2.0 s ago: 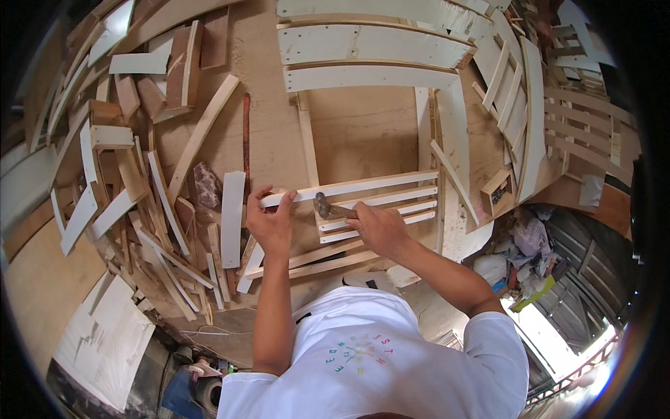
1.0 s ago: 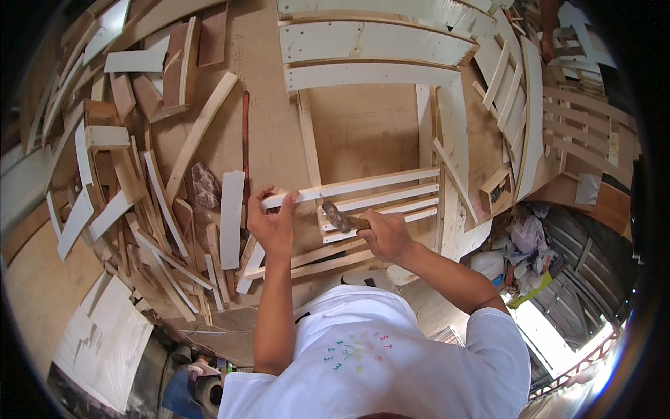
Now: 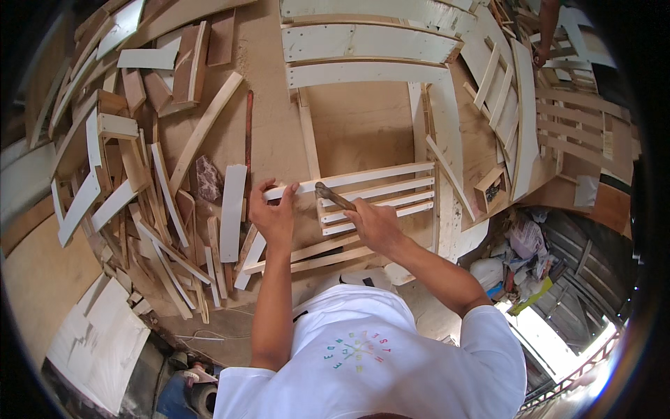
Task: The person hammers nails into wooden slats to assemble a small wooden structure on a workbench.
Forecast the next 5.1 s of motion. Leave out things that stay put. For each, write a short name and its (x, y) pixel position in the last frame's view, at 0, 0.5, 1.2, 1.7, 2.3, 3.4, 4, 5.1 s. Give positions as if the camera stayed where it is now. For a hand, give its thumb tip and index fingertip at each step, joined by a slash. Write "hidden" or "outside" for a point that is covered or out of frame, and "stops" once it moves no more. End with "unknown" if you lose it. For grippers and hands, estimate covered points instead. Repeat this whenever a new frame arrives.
claw hammer with wooden handle: (340, 201) (345, 200) (329, 150) (328, 154) (332, 154) (341, 216) (343, 205) (410, 230)
left hand: (294, 182)/(274, 180) (293, 177)/(272, 175) (287, 149)/(283, 160) (287, 150)/(284, 157) (278, 179)/(262, 166) (311, 236)/(309, 222) (305, 233)/(304, 219) (368, 186)/(348, 149)
right hand: (346, 215)/(354, 211) (343, 212)/(351, 211) (321, 176)/(340, 163) (326, 182)/(337, 171) (320, 174)/(331, 165) (340, 204)/(345, 187) (339, 195)/(348, 170) (397, 227)/(396, 217)

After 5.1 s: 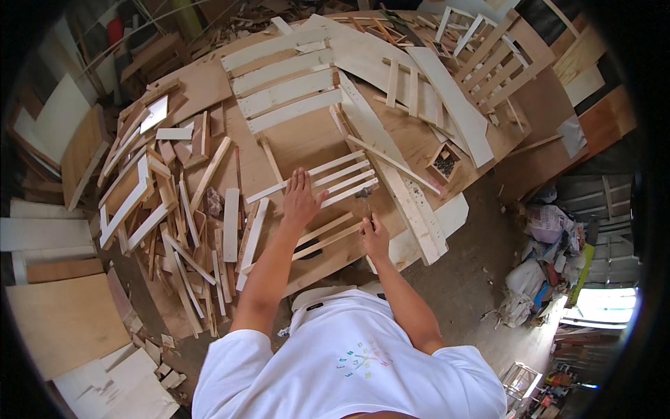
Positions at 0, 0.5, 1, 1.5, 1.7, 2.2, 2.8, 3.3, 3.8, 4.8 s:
claw hammer with wooden handle: (367, 209) (386, 213) (382, 226) stops
long white-faced wooden slat: (394, 163) (394, 163) (394, 163) (394, 163) (387, 159) (341, 206) (297, 157) (307, 166) stops
left hand: (325, 190)/(305, 170) (317, 192)/(298, 173) (351, 213)/(336, 194) (380, 244)/(372, 228) (383, 249)/(374, 237) (284, 215)/(278, 213) (252, 176)/(243, 180) (259, 193)/(248, 200) (254, 197)/(246, 203) (254, 199)/(245, 205)
right hand: (364, 219)/(364, 215) (381, 221)/(381, 216) (381, 236)/(382, 218) (403, 185)/(403, 173) (407, 180)/(405, 172) (369, 205)/(362, 198) (358, 150)/(355, 142) (364, 154)/(364, 150) stops

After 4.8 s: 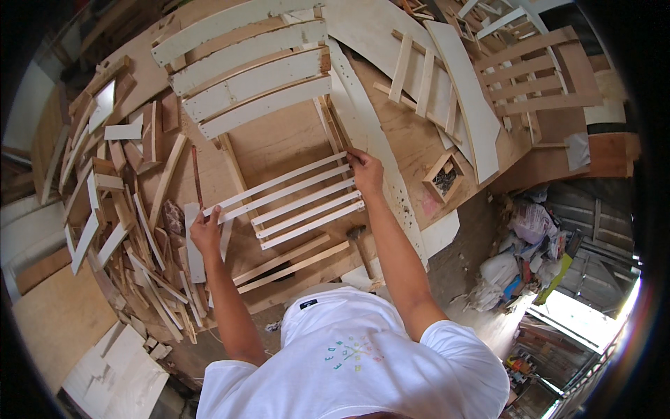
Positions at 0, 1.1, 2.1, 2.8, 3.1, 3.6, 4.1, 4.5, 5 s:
long white-faced wooden slat: (275, 181) (274, 176) (284, 170) (291, 170) stops
left hand: (217, 207)/(209, 212) (204, 210)/(190, 209) (273, 172)/(274, 162) (288, 172)/(280, 154) (374, 233)/(378, 222) (432, 194)/(435, 184) (429, 192)/(434, 184) (428, 191)/(432, 183) (428, 191)/(428, 182)
right hand: (349, 155)/(347, 148) (360, 157)/(363, 148) (354, 251)/(364, 232) (351, 250)/(359, 232) (404, 226)/(409, 215) (438, 185)/(440, 180) (440, 181)/(441, 178) (444, 184)/(445, 180) (435, 186)/(435, 180)

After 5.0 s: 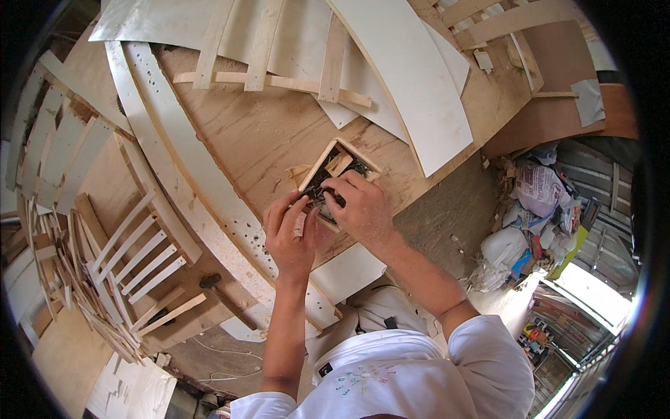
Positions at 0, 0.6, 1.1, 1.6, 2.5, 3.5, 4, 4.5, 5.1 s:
claw hammer with wooden handle: (227, 302) (227, 302) (227, 302) (227, 302) (227, 302) (227, 302) (227, 302) (239, 281) (172, 177)
small metal nails: hidden hidden hidden (340, 193) (320, 212) (294, 235) (230, 305) (150, 274) (134, 202)
left hand: (313, 210)/(304, 197) (315, 210)/(304, 197) (315, 209)/(303, 196) (303, 215)/(299, 202) (314, 217)/(311, 200) (291, 239)/(290, 224) (233, 315)/(227, 304) (153, 276)/(148, 272) (133, 207)/(131, 198)
right hand: (328, 197)/(329, 187) (336, 193)/(334, 186) (330, 196)/(330, 188) (341, 192)/(345, 183) (335, 210)/(338, 205) (308, 231)/(314, 227) (230, 311)/(235, 300) (239, 290)/(247, 277) (166, 193)/(174, 169)

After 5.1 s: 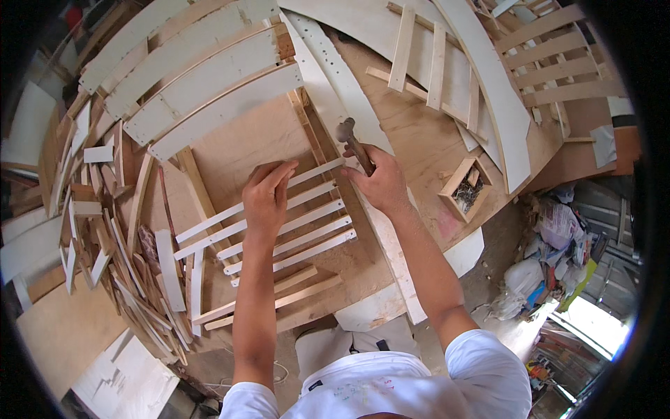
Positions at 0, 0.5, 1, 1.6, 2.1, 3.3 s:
small metal nails: (292, 168) (293, 169) (317, 160) (327, 165) (322, 161) (321, 167)
left hand: (286, 173)/(293, 162) (289, 177)/(295, 166) (312, 166)/(312, 154) (319, 171)/(324, 160) (310, 171)/(320, 157) (315, 174)/(314, 149)
right hand: (343, 166)/(352, 147) (335, 164)/(344, 160) (328, 166)/(343, 164) (331, 167)/(341, 161) stops

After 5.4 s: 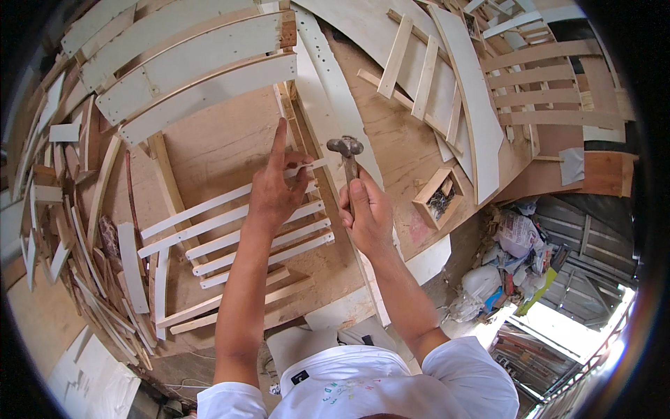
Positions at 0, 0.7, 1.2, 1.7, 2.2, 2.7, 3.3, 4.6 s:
claw hammer with wooden handle: (351, 173) (333, 184) (326, 182) (329, 181) (337, 185) (329, 184) (368, 189) (337, 182)
left hand: (305, 174)/(280, 118) (309, 173)/(292, 134) (306, 171)/(297, 148) (308, 170)/(299, 155) (288, 171)/(296, 128) (292, 173)/(290, 116) stops
right hand: (355, 178)/(340, 170) (340, 205)/(343, 166) (337, 201)/(336, 164) (341, 201)/(343, 165) (347, 206)/(349, 175) (345, 211)/(349, 177) (349, 206)/(355, 172) (340, 200)/(341, 168)

